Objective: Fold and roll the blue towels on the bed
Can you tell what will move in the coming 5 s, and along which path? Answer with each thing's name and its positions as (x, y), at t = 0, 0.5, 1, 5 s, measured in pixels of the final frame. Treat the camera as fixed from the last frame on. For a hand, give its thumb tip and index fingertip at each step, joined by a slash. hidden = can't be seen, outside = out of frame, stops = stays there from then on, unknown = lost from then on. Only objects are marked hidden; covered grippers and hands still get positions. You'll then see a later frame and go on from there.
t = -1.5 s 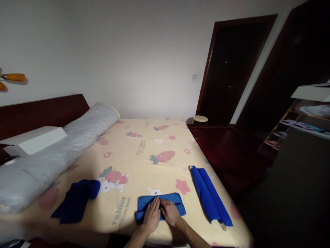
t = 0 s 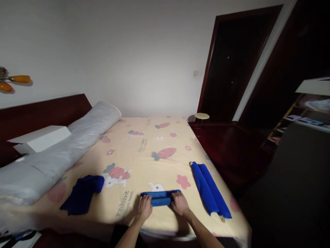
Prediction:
light blue towel: (161, 198) (161, 198) (161, 197) (178, 201)
left hand: (148, 205)/(151, 198) (147, 199)/(148, 192) (150, 206)/(153, 193) (166, 221)/(166, 210)
right hand: (174, 203)/(171, 198) (171, 201)/(166, 191) (171, 203)/(167, 191) (176, 198)/(178, 188)

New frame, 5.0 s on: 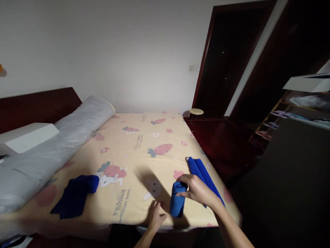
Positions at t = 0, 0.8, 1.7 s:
light blue towel: (178, 199) (205, 156) (201, 172)
right hand: (175, 196)/(177, 185) (215, 163)/(214, 158) (202, 186)/(209, 178)

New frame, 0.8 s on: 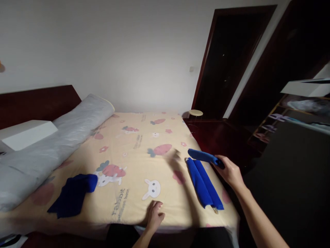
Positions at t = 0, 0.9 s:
light blue towel: (205, 157) (200, 172)
right hand: (214, 164)/(214, 159) (200, 186)/(208, 179)

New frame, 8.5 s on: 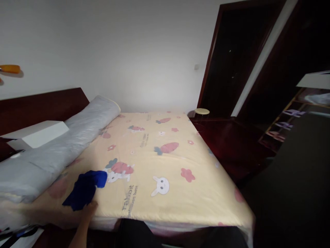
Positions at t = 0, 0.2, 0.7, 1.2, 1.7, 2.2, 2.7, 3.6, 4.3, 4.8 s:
dark blue towel: (85, 189) (84, 188) (166, 197) (194, 232) (198, 226) (195, 216) (188, 218) (194, 193) (188, 189) (192, 196)
left hand: (98, 207)/(98, 209) (102, 186)/(102, 190) (157, 173)/(156, 171) (184, 203)/(182, 196) (179, 204)/(183, 200) (175, 201)/(178, 197) (165, 188)/(159, 194) (138, 182)/(141, 181) (121, 173)/(123, 172) (140, 189)/(138, 190)

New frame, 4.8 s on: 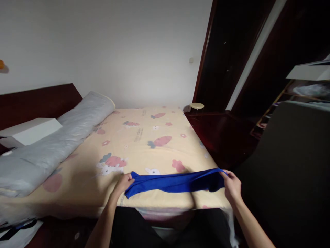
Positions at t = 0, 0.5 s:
left hand: (131, 179)/(130, 181) (130, 188)/(133, 186)
right hand: (219, 169)/(221, 171) (225, 172)/(227, 173)

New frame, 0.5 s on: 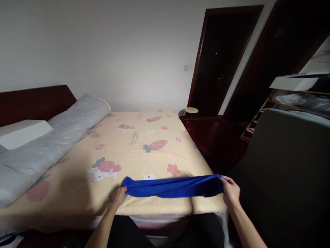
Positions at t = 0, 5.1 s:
dark blue towel: (173, 187) (158, 186)
right hand: (219, 176)/(220, 177) (213, 201)/(217, 202)

